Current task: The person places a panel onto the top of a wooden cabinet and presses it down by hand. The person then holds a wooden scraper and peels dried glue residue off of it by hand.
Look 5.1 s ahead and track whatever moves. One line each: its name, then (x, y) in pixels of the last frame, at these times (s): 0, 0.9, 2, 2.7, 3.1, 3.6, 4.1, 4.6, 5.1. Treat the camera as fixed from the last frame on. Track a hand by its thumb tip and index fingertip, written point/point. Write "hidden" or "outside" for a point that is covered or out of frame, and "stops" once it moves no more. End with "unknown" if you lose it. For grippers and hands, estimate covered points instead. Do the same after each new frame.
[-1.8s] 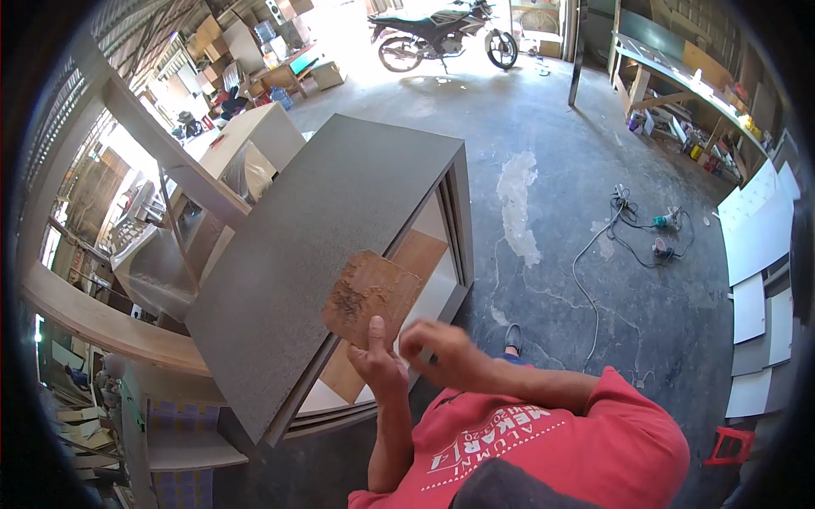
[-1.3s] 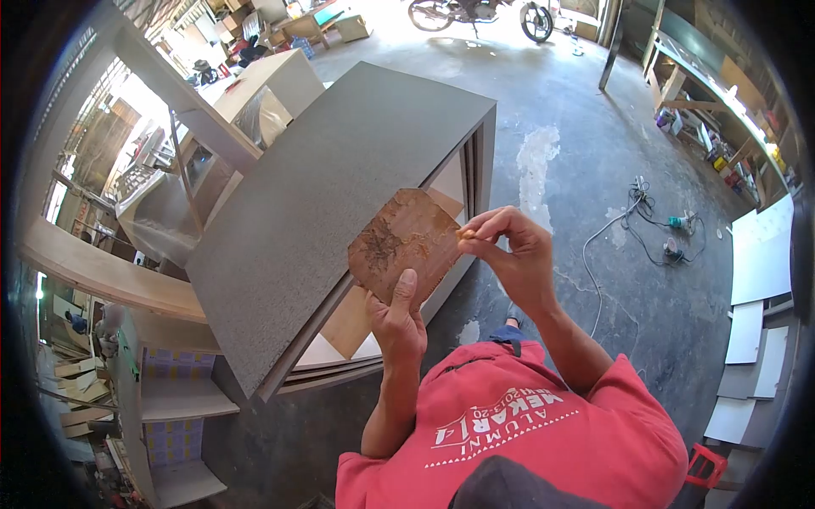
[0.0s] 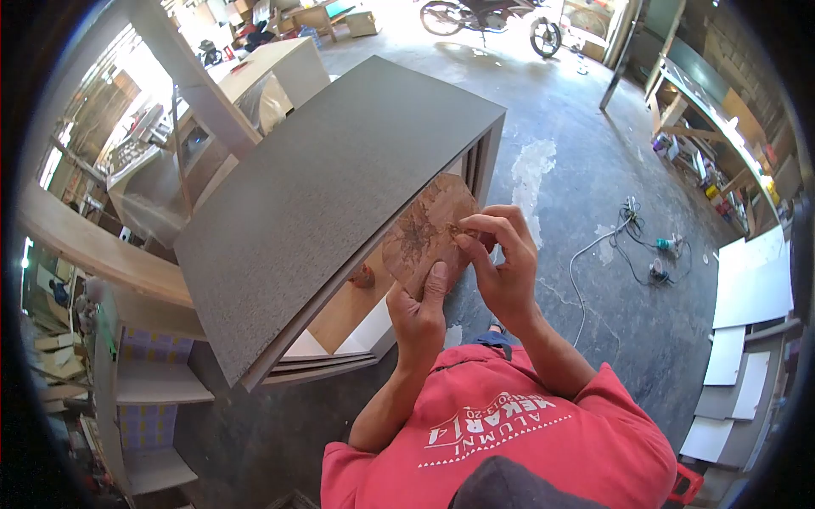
brown wooden scraper: (428, 234) (419, 246) (429, 255) (365, 246) (384, 249) (390, 253) (453, 253) (474, 277) (435, 287)
left hand: (436, 266)/(439, 250) (425, 278)/(427, 260) (427, 282)/(424, 259) (360, 267)/(353, 251) (381, 274)/(368, 255) (387, 283)/(376, 263) (427, 283)/(360, 231) (486, 307)/(473, 233) (426, 276)/(400, 249)
right hand: (460, 240)/(467, 224) (445, 266)/(452, 253) (447, 265)/(447, 261) (453, 274)/(449, 275) (461, 235)/(462, 228) (456, 233)/(449, 241) (502, 258)/(498, 262) (503, 251)/(499, 264) (563, 245)/(552, 238)

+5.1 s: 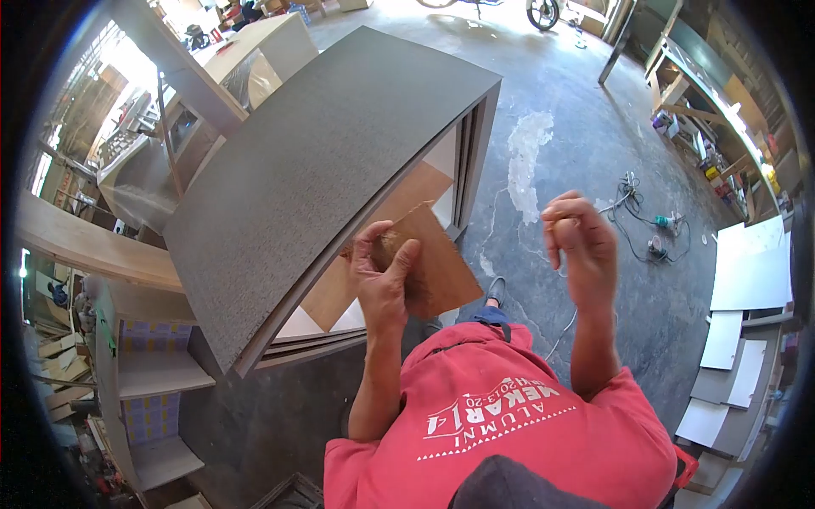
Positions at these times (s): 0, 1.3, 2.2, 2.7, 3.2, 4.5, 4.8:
brown wooden scraper: (427, 263) (451, 288) (401, 297) (376, 283) (399, 253) (380, 232) (380, 227)
left hand: (417, 251)/(389, 223) (444, 270)/(421, 243) (368, 246)/(380, 249) (379, 249)/(414, 252) (401, 274)/(446, 259) (400, 253)/(392, 239) (401, 249)/(387, 233)
right hand: (565, 219)/(553, 211) (479, 232)/(484, 229) (556, 205)/(542, 223) (448, 261)/(441, 234) (439, 213)/(442, 207) (477, 243)/(478, 257) (469, 235)/(460, 240)

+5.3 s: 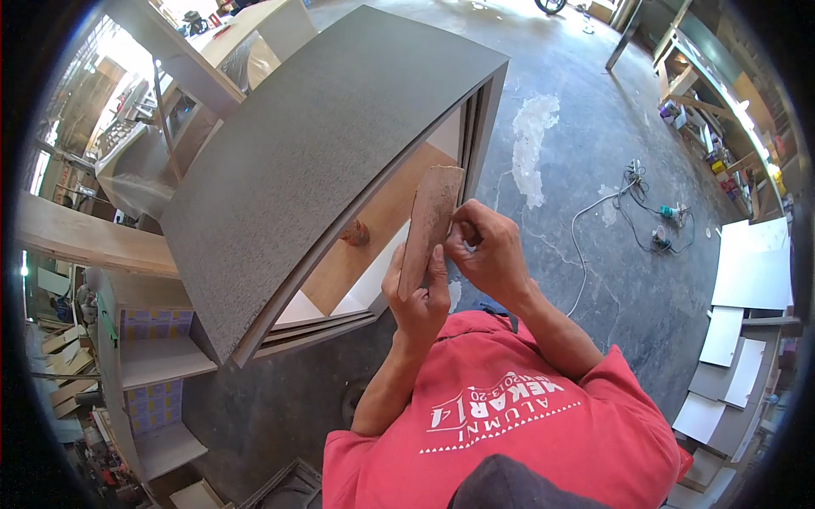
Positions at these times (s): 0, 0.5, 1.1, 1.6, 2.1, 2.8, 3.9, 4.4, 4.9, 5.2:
brown wooden scraper: (430, 227) (343, 217) (367, 226) (401, 235) (355, 227) (296, 260) (312, 247) (331, 259) (339, 256) (317, 256)
left hand: (432, 247)/(424, 229) (364, 236)/(346, 218) (387, 253)/(369, 231) (406, 262)/(399, 246) (373, 255)/(355, 234) (310, 290)/(293, 272) (337, 269)/(332, 259) (358, 278)/(327, 265) (366, 280)/(347, 265) (349, 273)/(332, 262)
right hand: (454, 227)/(458, 227) (424, 248)/(420, 227) (422, 221)/(429, 216) (429, 228)/(433, 232) (457, 196)/(454, 192) (494, 195)/(495, 187) (383, 241)/(384, 229) (383, 250)/(398, 252) (386, 221)/(395, 225) (381, 278)/(393, 279)

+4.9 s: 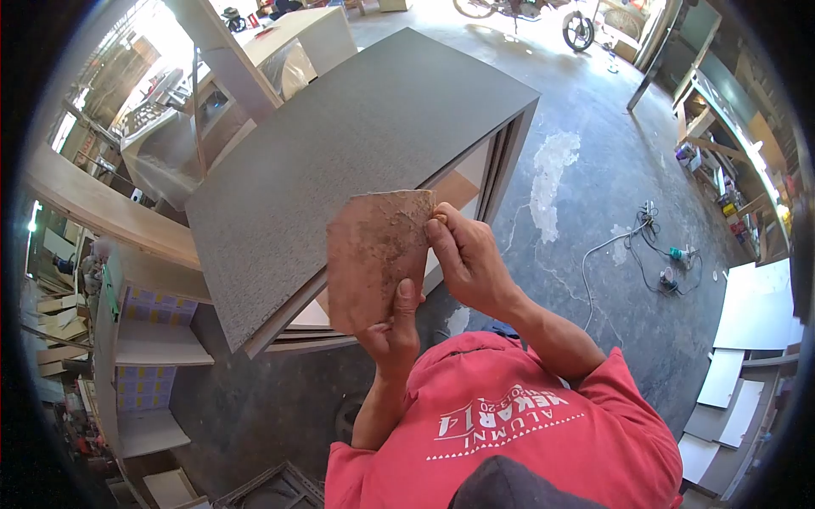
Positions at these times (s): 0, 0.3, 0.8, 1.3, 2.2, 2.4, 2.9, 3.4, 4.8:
brown wooden scraper: (378, 257) (357, 255) (386, 240) (330, 215) (357, 210) (368, 198) (396, 208) (367, 174) (462, 205)
left hand: (402, 283)/(384, 267) (387, 275)/(369, 263) (404, 266)/(388, 252) (359, 232)/(346, 229) (376, 225)/(359, 220) (387, 212)/(371, 209) (421, 219)/(388, 211) (384, 192)/(380, 186) (411, 221)/(396, 194)
right hand: (429, 229)/(435, 234) (415, 282)/(426, 284) (442, 204)/(446, 205) (410, 248)/(417, 243) (468, 154)/(469, 145) (452, 187)/(447, 169) (425, 191)/(433, 188) (427, 204)/(425, 204) (488, 224)/(467, 206)

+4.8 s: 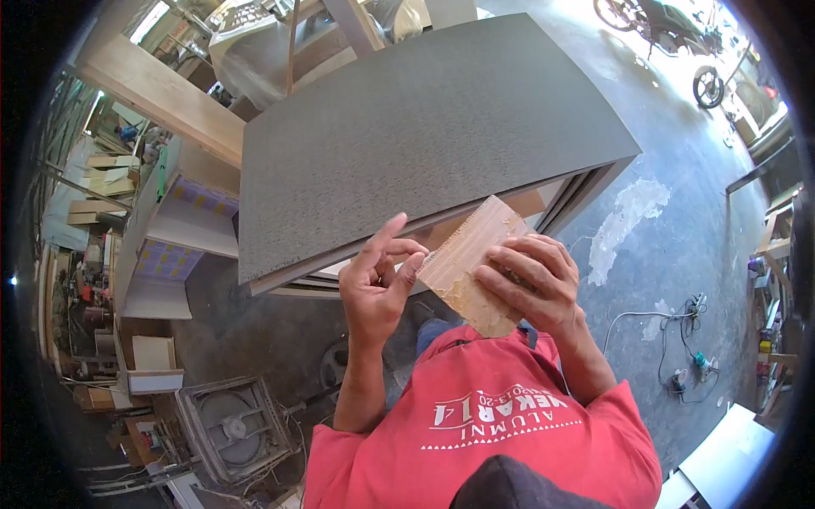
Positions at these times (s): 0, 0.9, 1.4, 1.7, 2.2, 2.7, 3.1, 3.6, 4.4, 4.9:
brown wooden scraper: (478, 265) (483, 296) (491, 264) (485, 263) (488, 259) (491, 264) (485, 261) (487, 264) (519, 277) (511, 273)
left hand: (417, 258)/(412, 225) (443, 281)/(437, 277) (377, 228)/(389, 238) (392, 235)/(399, 246) (446, 247)/(436, 211) (452, 242)/(450, 242) (429, 236)/(442, 249) (443, 232)/(442, 246) (278, 235)/(298, 241) (478, 242)/(474, 226)
right hand: (497, 294)/(477, 273) (500, 287)/(482, 281) (507, 264)/(494, 252) (503, 258)/(491, 250) (501, 260)/(493, 249) (499, 271)/(491, 257) (498, 261)/(487, 250) (491, 274)/(488, 260) (535, 278)/(529, 266) (526, 276)/(517, 265)

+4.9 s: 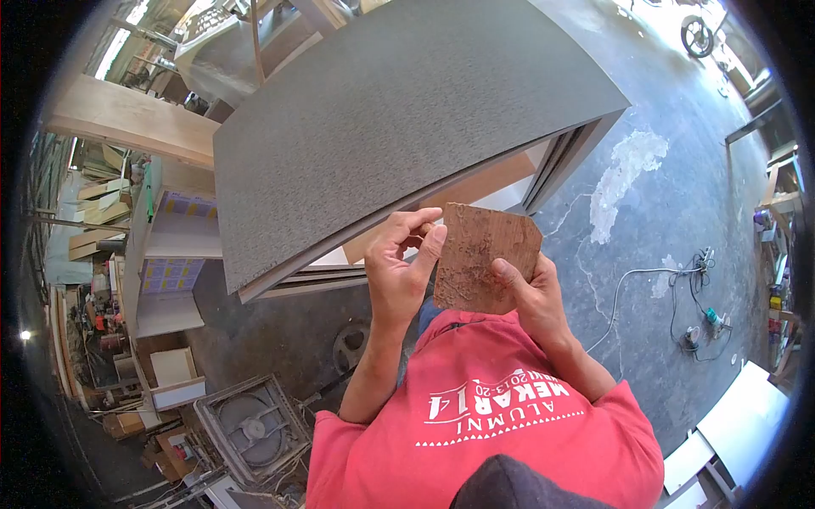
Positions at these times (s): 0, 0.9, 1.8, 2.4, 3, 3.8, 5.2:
brown wooden scraper: (485, 258) (494, 261) (453, 256) (467, 258) (464, 253) (460, 258) (461, 280)
left hand: (441, 230)/(436, 211) (327, 219)/(348, 242) (409, 225)/(410, 238) (420, 239)/(419, 239) (386, 235)/(405, 229) (392, 247)/(417, 255) (416, 249)/(419, 233)
right hand: (501, 261)/(493, 248) (505, 287)/(495, 271) (478, 292)/(471, 239) (467, 282)/(461, 264) (473, 277)/(464, 269) (469, 282)/(461, 260) (474, 297)/(467, 275)

